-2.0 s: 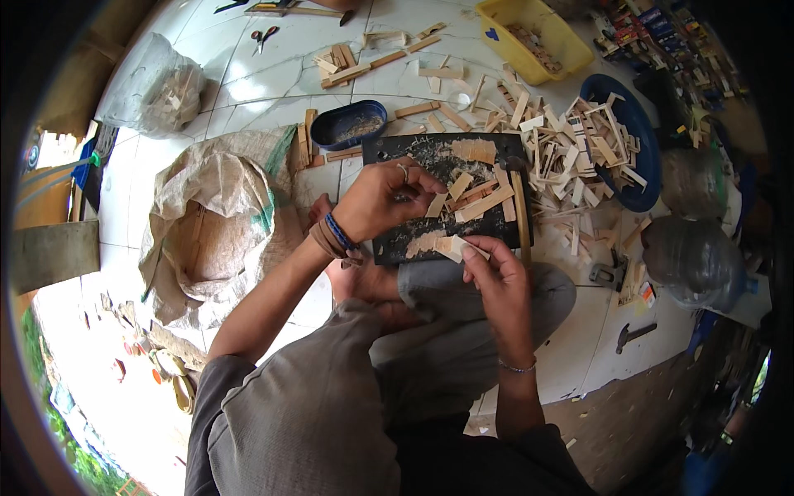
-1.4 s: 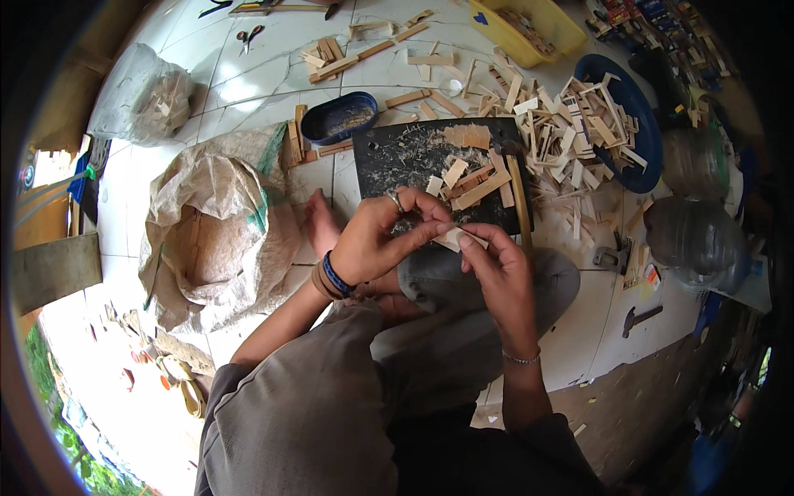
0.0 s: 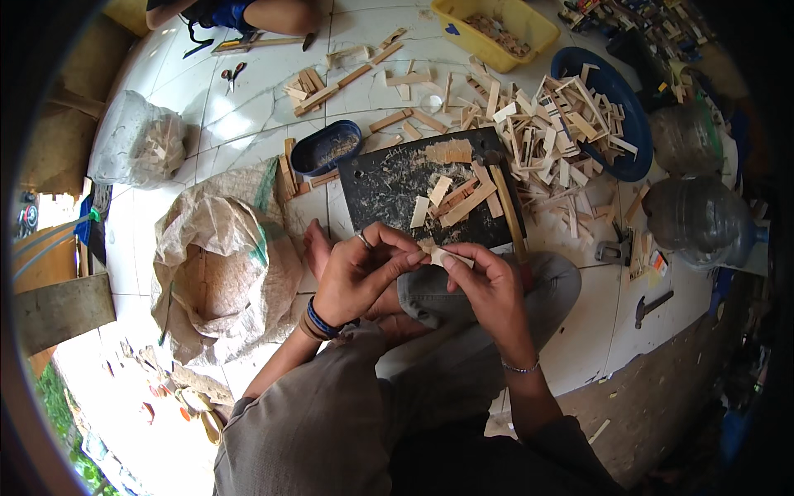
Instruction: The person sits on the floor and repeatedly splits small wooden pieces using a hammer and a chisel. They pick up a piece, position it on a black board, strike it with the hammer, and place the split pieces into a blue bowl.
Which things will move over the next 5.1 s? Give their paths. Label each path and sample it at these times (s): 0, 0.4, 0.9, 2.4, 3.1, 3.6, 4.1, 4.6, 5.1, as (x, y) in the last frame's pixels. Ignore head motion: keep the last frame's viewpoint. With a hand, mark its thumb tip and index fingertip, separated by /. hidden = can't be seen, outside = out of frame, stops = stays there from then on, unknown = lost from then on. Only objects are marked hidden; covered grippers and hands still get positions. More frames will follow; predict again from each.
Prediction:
wooden-handled ball-peen hammer: (505, 205) (505, 205) (505, 205) (505, 205) (505, 205) (541, 205) (497, 281) (488, 279) (489, 280)
left hand: (412, 262)/(413, 250) (413, 263)/(414, 249) (419, 262)/(417, 252) (412, 270)/(434, 262) (421, 259)/(420, 243) (428, 257)/(417, 236) (426, 256)/(413, 242) stops
right hand: (445, 258)/(441, 250) (445, 260)/(441, 251) (443, 260)/(440, 250) (442, 259)/(439, 248) (507, 249)/(533, 225) (553, 269)/(557, 246) (540, 332)/(530, 299) (538, 333)/(524, 299) (529, 335)/(522, 301)

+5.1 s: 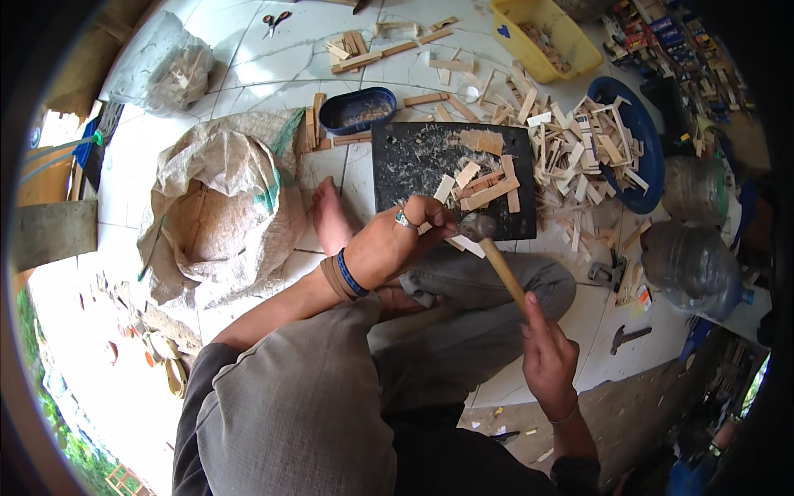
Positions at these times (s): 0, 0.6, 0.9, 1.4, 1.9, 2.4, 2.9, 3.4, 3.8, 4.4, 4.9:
small joined wooden frame: (465, 244) (466, 240) (461, 235) (473, 225) (470, 210) (466, 211) (475, 231) (475, 226) (471, 216) stops
wooden-handled ball-peen hammer: (501, 268) (496, 195) (490, 186) (496, 176) (492, 161) (487, 164) (528, 219) (526, 273) (524, 271) (527, 278) (510, 277)
left hand: (444, 233)/(435, 217) (448, 239)/(444, 215) (448, 247)/(452, 203) (454, 246)/(463, 212) (453, 241)/(457, 219) (451, 244)/(452, 232) (459, 265)/(461, 253) (460, 263)/(463, 248) (458, 251)/(458, 237) stops
right hand: (524, 330)/(528, 295) (483, 247)/(482, 252) (477, 238)/(477, 250) (483, 222)/(479, 234) (476, 212)/(472, 222) (471, 213)/(466, 221) (521, 278)/(523, 265) (523, 326)/(534, 304) (523, 322)/(534, 299) (532, 326)/(548, 291) (528, 329)/(538, 294)

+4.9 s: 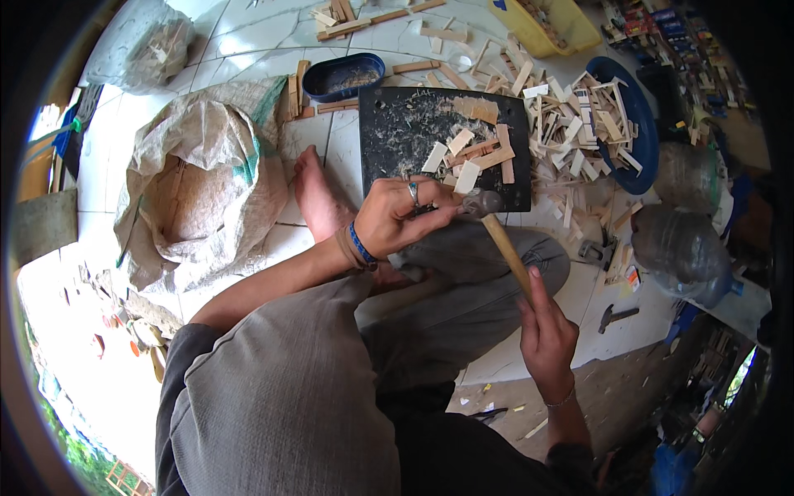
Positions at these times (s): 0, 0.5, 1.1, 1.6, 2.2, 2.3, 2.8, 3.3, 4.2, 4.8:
small joined wooden frame: (466, 180) (469, 183) (468, 186) (468, 185) (468, 186) (467, 187) (467, 188) (445, 180) (428, 191) (630, 103)
wooden-handled ball-peen hammer: (506, 250) (512, 248) (510, 247) (497, 252) (502, 248) (537, 266) (528, 255) (539, 210) (519, 158) (519, 158)
left hand: (450, 218)/(453, 207) (451, 221)/(454, 207) (452, 217)/(444, 178) (451, 215)/(441, 180) (450, 216)/(438, 182) (451, 216)/(439, 182) (451, 219)/(437, 185) (436, 208)/(436, 189) (414, 188)/(414, 171) (389, 169)/(387, 144)
right hand: (522, 306)/(534, 269) (521, 303)/(536, 266) (521, 306)/(536, 270) (518, 309)/(533, 273) (514, 307)/(530, 272) (519, 308)/(541, 275) (520, 302)/(537, 268) (532, 257)/(545, 235) (450, 231)/(464, 210) (638, 138)/(639, 138)

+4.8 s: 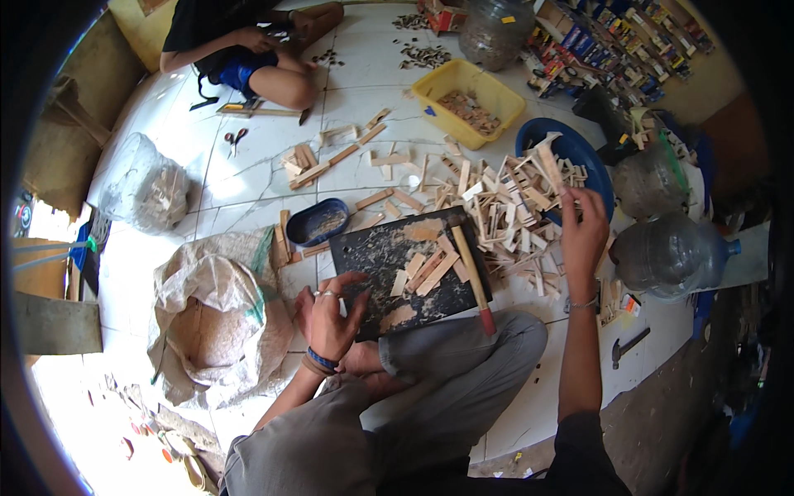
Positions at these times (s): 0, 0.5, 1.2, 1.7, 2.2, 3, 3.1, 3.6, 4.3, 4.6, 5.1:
small joined wooden frame: (550, 166) (535, 177) stops
long wooden strip with reddish marks: (426, 268) (426, 268) (426, 268) (410, 285) (390, 275) (363, 301) (363, 304) (362, 303) (353, 309) (359, 304) (360, 295)
long plain wooden strip: (437, 274) (437, 274) (412, 295) (417, 296) (427, 283) (404, 289) stops
short pale wooden slat: (398, 283) (398, 283) (398, 283) (398, 283) (398, 283) (398, 283) (398, 283) (398, 283) (382, 293) (382, 304) (380, 308)
short pale angled wooden slat: hidden hidden hidden hidden (414, 299) (419, 294) (416, 291) (406, 292) (391, 293) (388, 299) (388, 308)
left hand: (366, 298)/(359, 280) (349, 289)/(346, 269) (356, 274)/(363, 248) (394, 304)/(393, 284) (375, 295)/(369, 273) (358, 322)/(357, 290) (356, 328)/(356, 298) (362, 322)/(363, 292) (374, 316)/(368, 285) (383, 314)/(387, 289) (378, 307)/(374, 274)
right hand: (566, 195)/(569, 192) (519, 230)/(516, 218) (418, 307)/(420, 273) (441, 299)/(440, 279) (458, 289)/(459, 272) (421, 297)/(426, 281) (420, 294)/(425, 282) (415, 296)/(404, 287) (398, 298)/(399, 285) (396, 312)/(396, 298) (394, 330)/(388, 282)

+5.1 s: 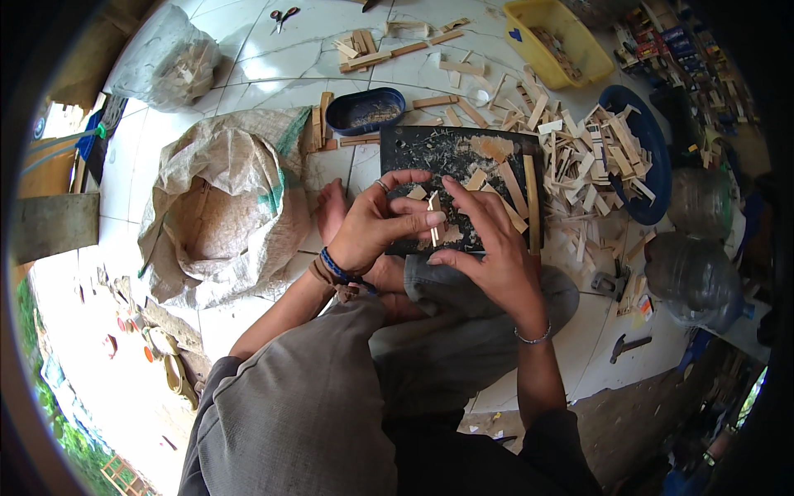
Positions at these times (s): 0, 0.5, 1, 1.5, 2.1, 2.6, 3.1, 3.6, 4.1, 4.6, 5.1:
long wooden strip with reddish marks: (412, 198) (412, 199) (413, 198) (410, 199) (429, 201) (427, 234) (431, 232) (467, 234) hidden hidden hidden
short pale wooden slat: (433, 221) (435, 227) (436, 223) (465, 221) (459, 216) (466, 225) (447, 244) (472, 250) stops
short pale angled wooden slat: (435, 223) (439, 229) (439, 225) (466, 224) stops
left hand: (427, 219)/(428, 180) (430, 220)/(428, 186) (432, 227)/(429, 184) (417, 208)/(412, 168) (425, 215)/(429, 189) (428, 222)/(427, 195) (433, 244)/(435, 218) (454, 255)/(458, 231) stops
right hand: (440, 251)/(449, 193) (432, 256)/(441, 203) (427, 260)/(447, 206) (468, 236)/(473, 213) (455, 235)/(462, 209) (462, 241)/(468, 221) (449, 244)/(451, 238) (480, 251)/(479, 243) stops

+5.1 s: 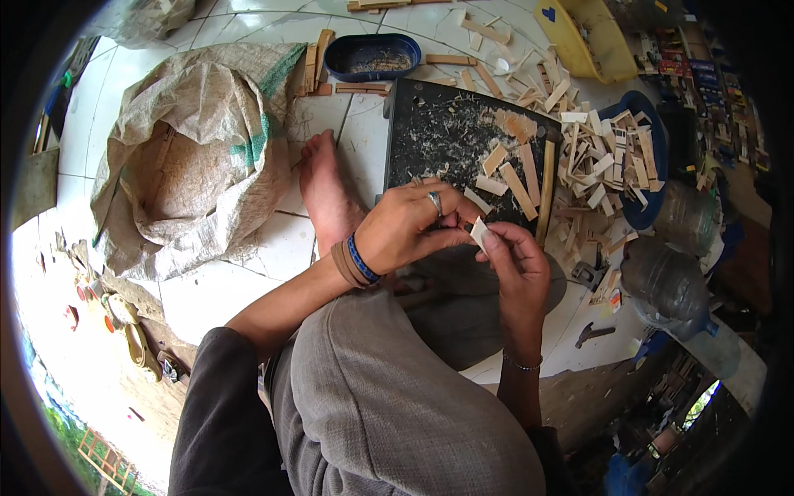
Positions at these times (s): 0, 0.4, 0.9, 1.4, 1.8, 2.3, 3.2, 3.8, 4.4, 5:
short pale wooden slat: (481, 236) (481, 234) (475, 230) (461, 225) stops
left hand: (463, 240)/(475, 213) (461, 240)/(472, 213) (436, 194)/(451, 154) (449, 134)/(470, 119) (438, 130)/(467, 122) (439, 126)/(462, 110) (450, 184)/(454, 165) (440, 213)/(449, 199) (437, 212)/(449, 203) (437, 210)/(454, 204)
right hand: (488, 238)/(486, 226) (488, 236)/(486, 224) (481, 233)/(480, 224) (468, 233)/(470, 222) (465, 232)/(468, 219) (463, 227)/(464, 220) stops

